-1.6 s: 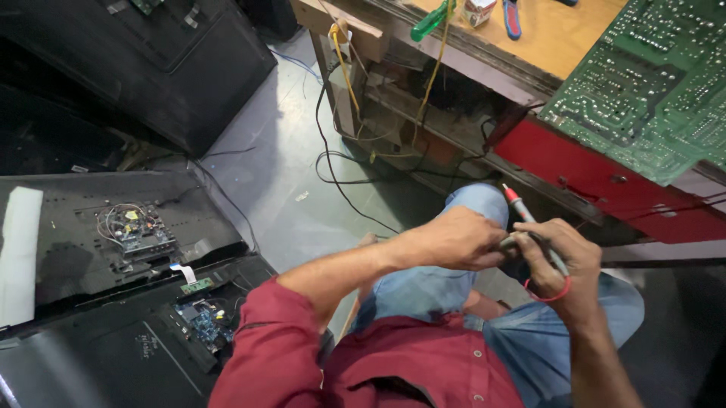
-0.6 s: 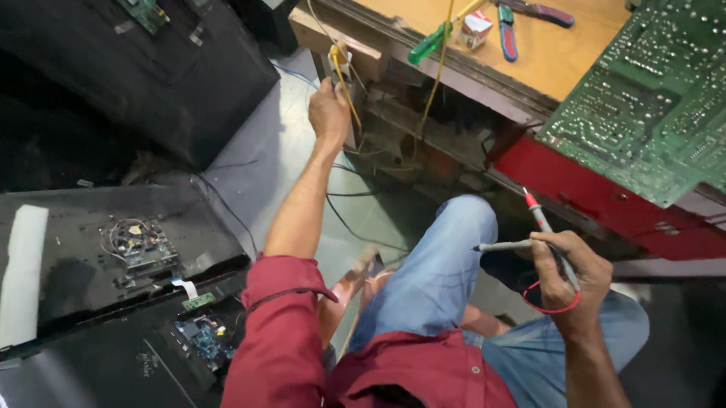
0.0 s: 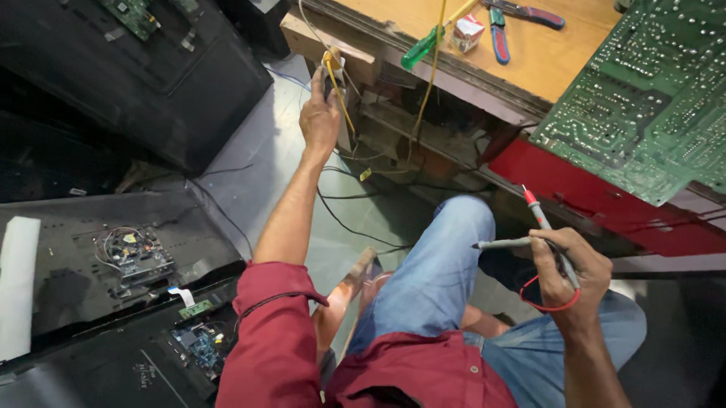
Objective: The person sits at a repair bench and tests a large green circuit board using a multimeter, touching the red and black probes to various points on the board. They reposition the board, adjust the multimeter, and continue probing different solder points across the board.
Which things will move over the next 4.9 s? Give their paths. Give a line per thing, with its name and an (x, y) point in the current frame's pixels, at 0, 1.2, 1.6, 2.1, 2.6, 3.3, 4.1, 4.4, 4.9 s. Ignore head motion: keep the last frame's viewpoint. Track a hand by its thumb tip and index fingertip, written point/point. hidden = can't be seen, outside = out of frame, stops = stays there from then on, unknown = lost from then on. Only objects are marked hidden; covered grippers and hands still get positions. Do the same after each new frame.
red-tipped multimeter probe: (547, 229) (534, 231) (527, 229) (527, 231) (536, 247) (571, 235) (647, 179) (659, 176) (672, 178)
black-tipped multimeter probe: (514, 243) (506, 243) (500, 242) (498, 244) (512, 255) (480, 190) (507, 114) (530, 129) (562, 162)
left hand: (334, 92)/(318, 64) (330, 89)/(320, 63) (333, 87)/(327, 81) (334, 86)/(329, 83) (377, 132)/(377, 120) (503, 181)/(503, 169) (543, 110)/(544, 95) (565, 123)/(565, 104) (592, 157)/(604, 137)
right hand: (536, 238)/(536, 231) (524, 238)/(523, 232) (518, 237)/(517, 232) (515, 245)/(515, 235) (518, 257)/(523, 247) (522, 267)/(557, 241) (635, 182)/(658, 174) (648, 177)/(667, 170) (660, 182)/(681, 171)

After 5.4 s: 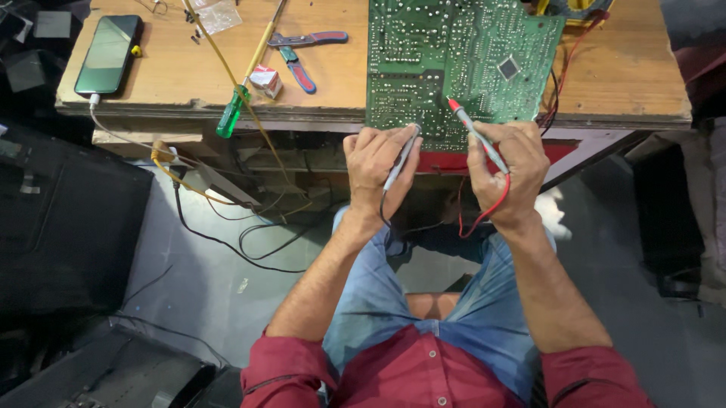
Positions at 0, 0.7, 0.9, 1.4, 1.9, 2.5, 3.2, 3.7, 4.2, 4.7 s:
red-tipped multimeter probe: (475, 134) (473, 135) (474, 134) (476, 126) (468, 113) (463, 109) (465, 109) (469, 101) (480, 95) (463, 104)
black-tipped multimeter probe: (400, 160) (401, 151) (404, 149) (408, 147) (408, 150) (408, 153) (409, 151) (417, 157) stops
left hand: (419, 144)/(416, 127) (418, 136)/(416, 118) (419, 134)/(418, 115) (425, 133)/(423, 114) (424, 135)/(422, 114) (424, 137)/(424, 115) (424, 137)/(423, 115) (427, 136)/(429, 117) stops
right hand: (472, 139)/(476, 126) (469, 138)/(474, 126) (470, 138)/(475, 125) (473, 131)/(478, 116) (465, 122)/(469, 104) (460, 120)/(464, 100) (461, 123)/(463, 99) (466, 113)/(467, 94) (476, 102)/(481, 86) (459, 110)/(461, 97)

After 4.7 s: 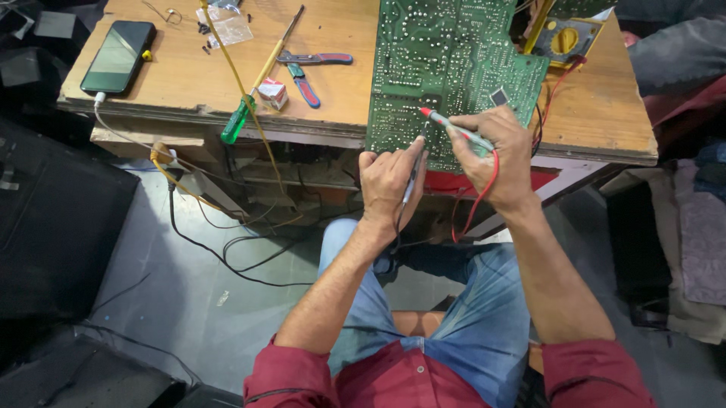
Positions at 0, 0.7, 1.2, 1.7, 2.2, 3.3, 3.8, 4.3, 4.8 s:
red-tipped multimeter probe: (456, 128) (450, 129) (451, 126) (453, 126) (445, 131) (435, 132) (432, 132) (450, 117) (459, 106)
black-tipped multimeter probe: (412, 177) (413, 180) (414, 178) (422, 180) (422, 181) (424, 180) (420, 180) (418, 176) (347, 130)
left hand: (423, 156)/(424, 138) (424, 155)/(425, 141) (425, 156)/(426, 139) (427, 156)/(428, 139) (427, 160)/(429, 139) (428, 161)/(428, 139) (426, 164)/(426, 141) (428, 155)/(427, 137) (367, 112)/(363, 99)
right hand: (452, 133)/(454, 122) (448, 135)/(449, 122) (448, 135)/(450, 121) (447, 135)/(450, 118) (443, 133)/(444, 124) (431, 135)/(429, 123) (428, 139)/(429, 127) (447, 121)/(448, 111) (455, 108)/(458, 98)

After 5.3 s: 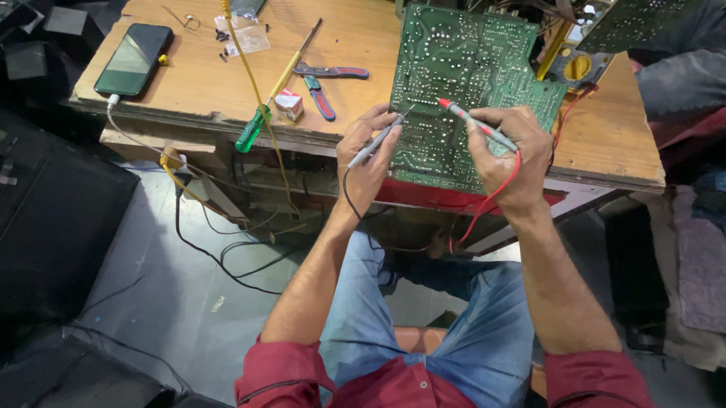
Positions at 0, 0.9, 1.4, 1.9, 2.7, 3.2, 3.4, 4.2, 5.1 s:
red-tipped multimeter probe: (476, 124) (458, 113) (442, 100) (440, 101) (443, 100) (442, 100) (466, 112) (441, 205) (395, 236)
black-tipped multimeter probe: (375, 142) (378, 138) (378, 140) (377, 140) (378, 138) (374, 134) (370, 128) (359, 115) (402, 246)
left hand: (396, 130)/(394, 115) (399, 128)/(395, 113) (397, 129)/(393, 113) (397, 130)/(394, 114) (398, 127)/(395, 112) (396, 125)/(393, 112) (393, 121)/(392, 110) (385, 113)/(389, 106) (426, 248)/(417, 215)
right hand: (472, 126)/(476, 115) (451, 122)/(455, 104) (437, 108)/(439, 89) (437, 111)/(438, 92) (438, 110)/(440, 90) (440, 108)/(442, 89) (463, 117)/(465, 100) (434, 204)/(441, 191) (410, 262)/(418, 241)

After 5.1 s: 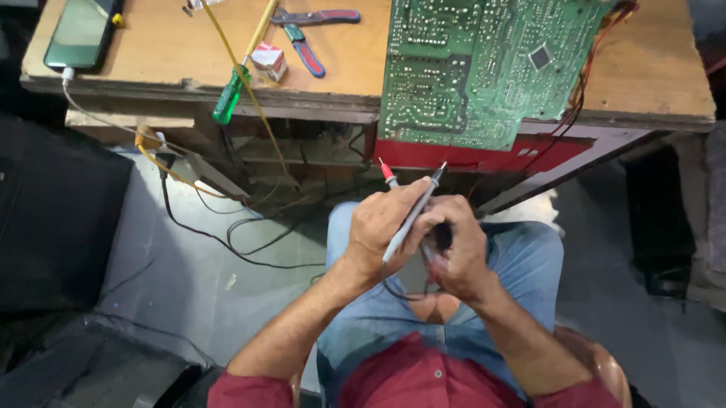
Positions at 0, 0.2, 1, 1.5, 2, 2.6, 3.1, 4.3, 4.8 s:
red-tipped multimeter probe: (404, 204) (410, 200) (296, 140) (308, 112) (343, 122) (349, 122) (364, 129) (395, 139) (395, 141)
black-tipped multimeter probe: (413, 215) (424, 220) (501, 172) (491, 153) (488, 151) (486, 151) stops
left hand: (440, 216)/(428, 179) (442, 224)/(435, 192) (328, 127)/(302, 104) (300, 115)/(314, 93) (357, 115)/(358, 98) (364, 117)/(365, 98) (381, 125)/(380, 105) (409, 133)/(402, 111) (407, 135)/(401, 112)
right hand: (423, 232)/(431, 208) (437, 216)/(451, 195) (484, 152)/(497, 144) (472, 137)/(480, 122) (470, 136)/(477, 120) (468, 137)/(474, 122) stops

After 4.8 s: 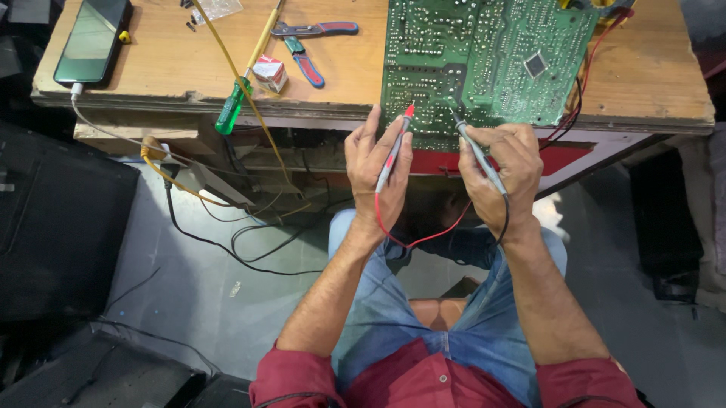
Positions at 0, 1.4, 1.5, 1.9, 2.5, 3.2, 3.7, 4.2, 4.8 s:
red-tipped multimeter probe: (395, 147) (371, 139) (368, 140) (361, 139) (361, 136) (359, 137) stops
left hand: (406, 142)/(400, 119) (388, 134)/(388, 117) (385, 136)/(386, 118) (381, 135)/(381, 119) (380, 131)/(380, 115) (378, 131)/(378, 116) (376, 129)/(376, 115) stops

